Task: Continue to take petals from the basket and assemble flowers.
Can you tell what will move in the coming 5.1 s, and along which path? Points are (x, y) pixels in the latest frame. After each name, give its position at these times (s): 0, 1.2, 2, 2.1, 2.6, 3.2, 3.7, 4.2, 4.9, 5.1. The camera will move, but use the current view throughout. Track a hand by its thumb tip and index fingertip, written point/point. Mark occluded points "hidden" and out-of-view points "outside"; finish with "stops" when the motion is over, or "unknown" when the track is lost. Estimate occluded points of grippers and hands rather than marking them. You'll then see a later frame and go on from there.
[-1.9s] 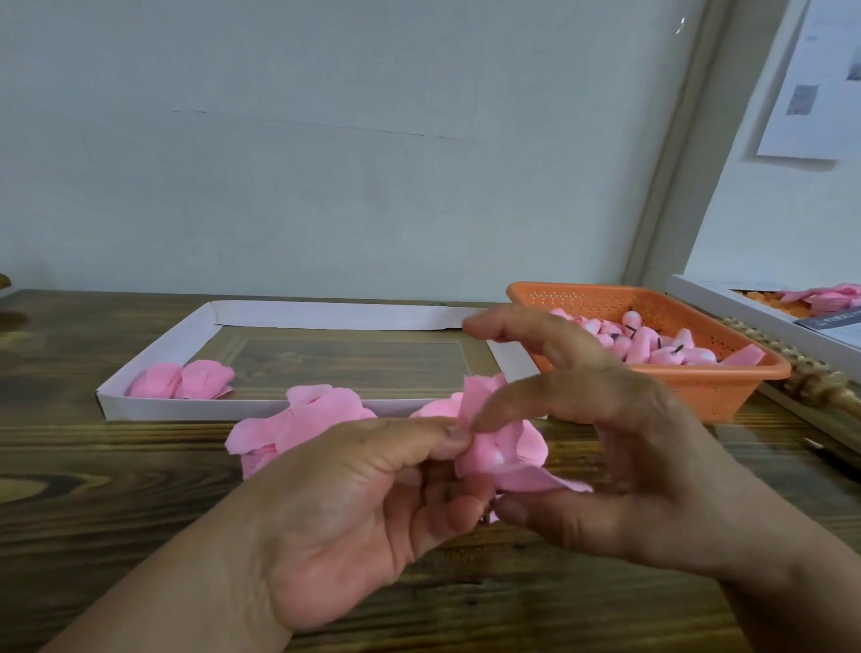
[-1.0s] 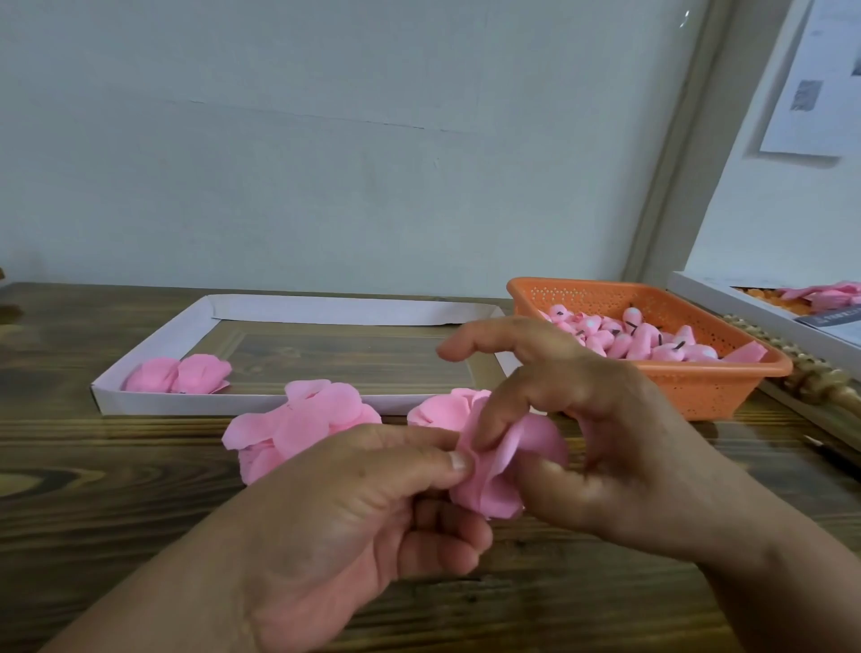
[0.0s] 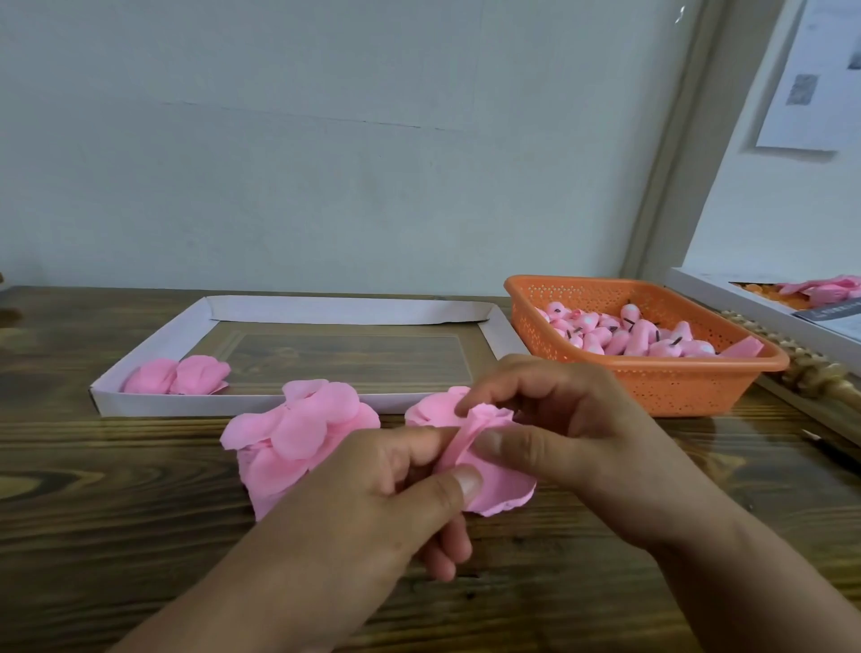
pink fabric rose: (482, 460) (450, 444) (448, 436) (448, 437) (446, 449) (454, 448) (438, 432) (424, 480) (211, 318) (217, 340)
left hand: (495, 438)/(513, 468) (448, 446)/(479, 463) (442, 512)/(467, 477) (439, 515)/(463, 482) (477, 496)/(465, 477) (463, 489)/(466, 477) (468, 478)/(465, 462) (463, 488)/(463, 519) (229, 316)/(218, 327) (212, 347)/(208, 361)
right hand: (470, 440)/(460, 420) (489, 491)/(471, 470) (464, 468)/(465, 446) (464, 467)/(465, 442) (448, 445)/(457, 430) (450, 426)/(464, 453) (424, 420)/(451, 461) (430, 452)/(441, 456) (508, 420)/(499, 407) (524, 428)/(514, 407)

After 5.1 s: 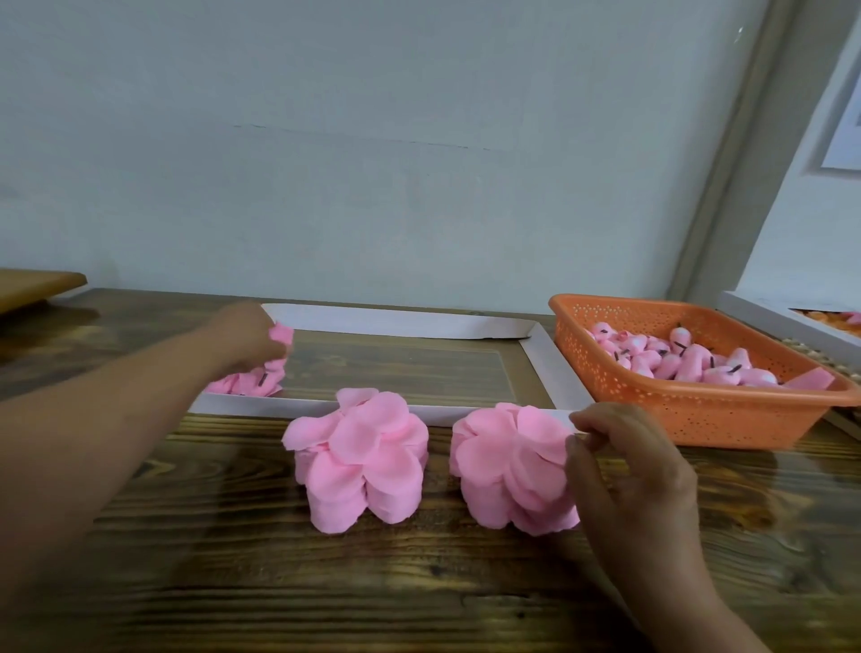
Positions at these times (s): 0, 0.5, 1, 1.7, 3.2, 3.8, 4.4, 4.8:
pink fabric rose: (276, 346) (298, 376) hidden hidden (298, 382) stops
pink five-petal fabric layer: (351, 421) (351, 421) (351, 421) (351, 425) (463, 370) (469, 350) (474, 351) (472, 373)
pink foam bud with stem: hidden hidden hidden hidden (586, 293) (522, 349) (514, 341) (494, 351)
left hand: (271, 352)/(267, 365) (287, 379)/(299, 391) (305, 381)/(295, 392) (385, 415)/(421, 397) (436, 335)/(436, 337) (466, 352)/(472, 351) (453, 335)/(457, 332) (456, 348)/(467, 348)
right hand: (576, 449)/(567, 427) (584, 446)/(572, 425) (579, 450)/(567, 433) (687, 381)/(677, 362) (576, 290)/(568, 275) (511, 363)/(487, 339) (495, 346)/(488, 331) (493, 352)/(484, 344)

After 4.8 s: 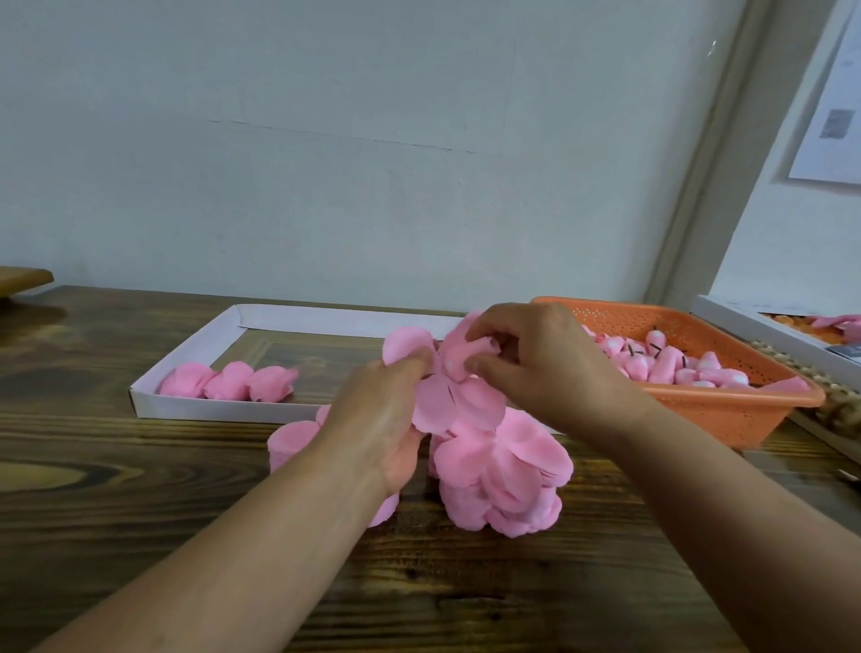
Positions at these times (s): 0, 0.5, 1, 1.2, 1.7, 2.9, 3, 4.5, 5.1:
pink five-petal fabric layer: (448, 376) (447, 385) (448, 382) (453, 385) (460, 411) (456, 412) (457, 411) (449, 408) (457, 417)
pink foam bud with stem: (472, 353) (464, 357) (472, 361) (468, 379) (470, 377) (466, 386) (468, 386) (470, 401) (473, 408)
left hand: (435, 350)/(445, 350) (449, 374)/(456, 357) (455, 376)/(453, 368) (431, 366)/(453, 372) (450, 384)/(470, 389) (456, 412)/(462, 413) (459, 411)/(479, 401) (437, 378)/(451, 397) (449, 387)/(463, 416)
right hand: (471, 354)/(463, 347) (451, 363)/(464, 352) (462, 372)/(457, 365) (464, 385)/(452, 374) (465, 387)/(460, 329) (453, 399)/(476, 383) (454, 394)/(467, 375) (473, 398)/(457, 398) (478, 406)/(458, 407)

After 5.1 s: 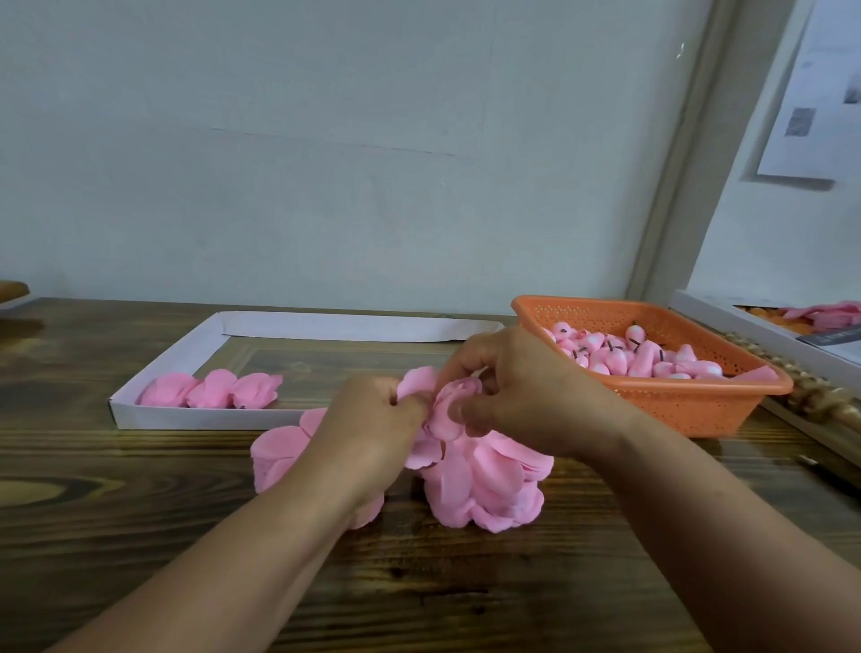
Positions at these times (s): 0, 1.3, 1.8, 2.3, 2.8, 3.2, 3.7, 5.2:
pink five-petal fabric layer: (439, 416) (438, 427) (442, 410) (439, 431) (444, 431) (442, 398) (430, 420) (438, 434)
pink foam bud with stem: (453, 407) (445, 406) (452, 390) (437, 412) (447, 413) (453, 378) (435, 398) (438, 410)
left hand: (429, 387)/(444, 415) (436, 394)/(443, 402) (424, 410)/(437, 408) (421, 381)/(454, 411) (432, 365)/(456, 409) (432, 410)/(442, 403) (418, 369)/(444, 418) (444, 416)/(449, 407)
right hand: (458, 405)/(437, 406) (449, 391)/(455, 397) (469, 375)/(467, 385) (435, 395)/(433, 404) (452, 392)/(450, 403) (472, 362)/(469, 375) (441, 376)/(437, 387) (443, 392)/(447, 390)

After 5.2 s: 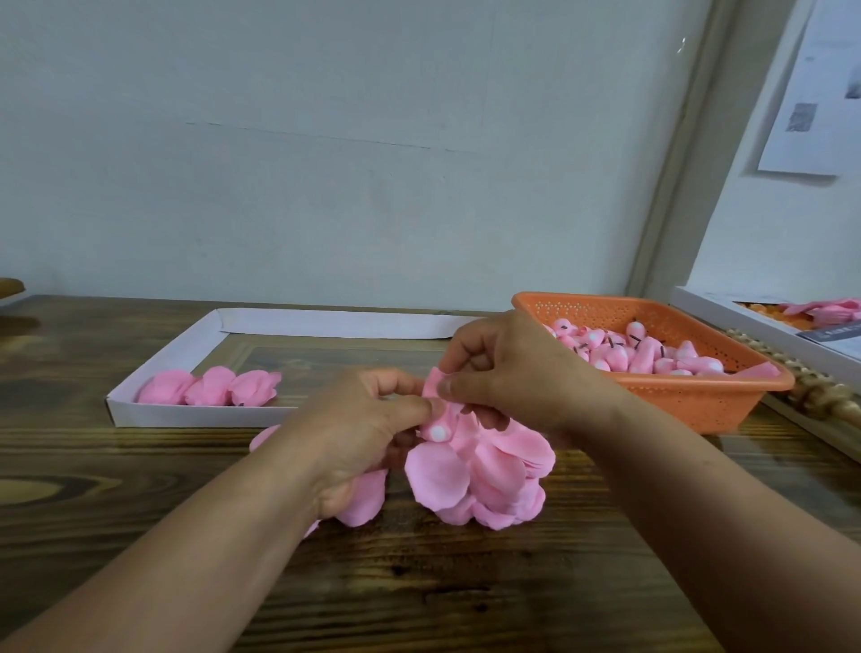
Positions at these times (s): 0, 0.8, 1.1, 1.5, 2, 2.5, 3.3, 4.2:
pink five-petal fabric layer: (439, 431) (451, 414) (451, 416) (451, 420) (447, 413) (449, 414) (458, 412) (459, 411)
left hand: (444, 413)/(450, 404) (463, 455)/(462, 409) (455, 417)/(463, 408) (451, 409)/(466, 410) (456, 405)/(466, 408) (450, 402)/(463, 409) (458, 404)/(480, 409) (465, 408)/(481, 411)
right hand: (444, 389)/(448, 387) (455, 395)/(457, 400) (468, 395)/(457, 399) (449, 403)/(457, 403) (423, 439)/(433, 408) (441, 425)/(439, 408) (476, 438)/(466, 401) (483, 403)/(483, 409)

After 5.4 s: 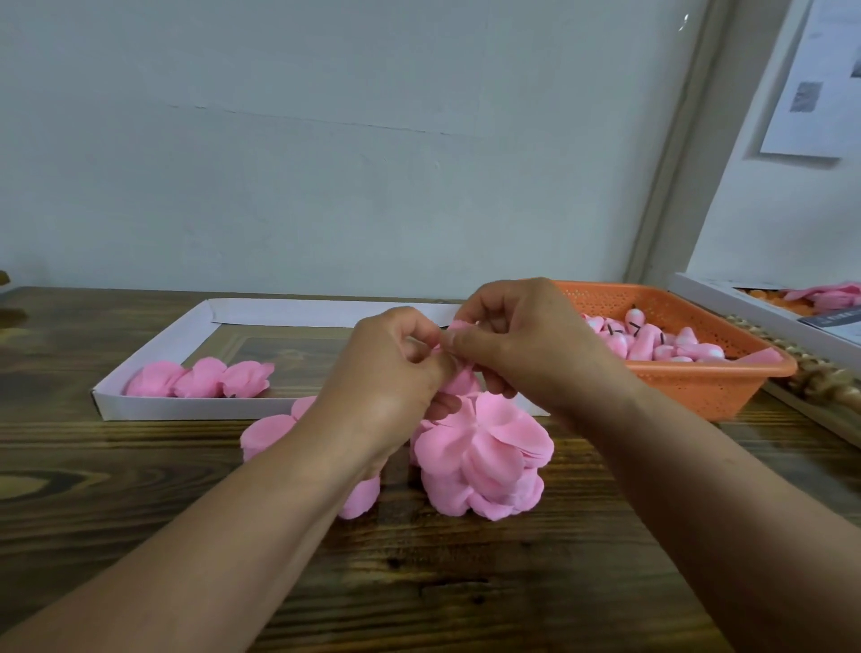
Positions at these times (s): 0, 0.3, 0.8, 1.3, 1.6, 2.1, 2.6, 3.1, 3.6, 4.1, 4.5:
pink five-petal fabric layer: (459, 358) (466, 351) (476, 380) (456, 364) (425, 329) (420, 353) (422, 350) (386, 349) (378, 350) stops
pink five-petal fabric layer: (482, 438) (482, 438) (482, 438) (482, 438) (482, 438) (482, 438) (482, 438) (482, 438) (480, 439) (474, 425) (479, 389)
left hand: (462, 350)/(454, 352) (467, 343)/(469, 336) (518, 396)/(527, 398) (528, 350)/(520, 408) (473, 286)/(466, 345) (468, 305)/(508, 342) (482, 330)/(483, 388) (416, 300)/(420, 354) (413, 300)/(413, 357) stops
right hand: (444, 334)/(455, 345) (464, 317)/(471, 332) (463, 359)/(472, 363) (456, 327)/(450, 321) (454, 386)/(460, 366) (428, 380)/(442, 376) (407, 408)/(409, 407) (511, 386)/(488, 378) (482, 388)/(475, 392) (478, 404)/(481, 397) (491, 362)/(482, 347)

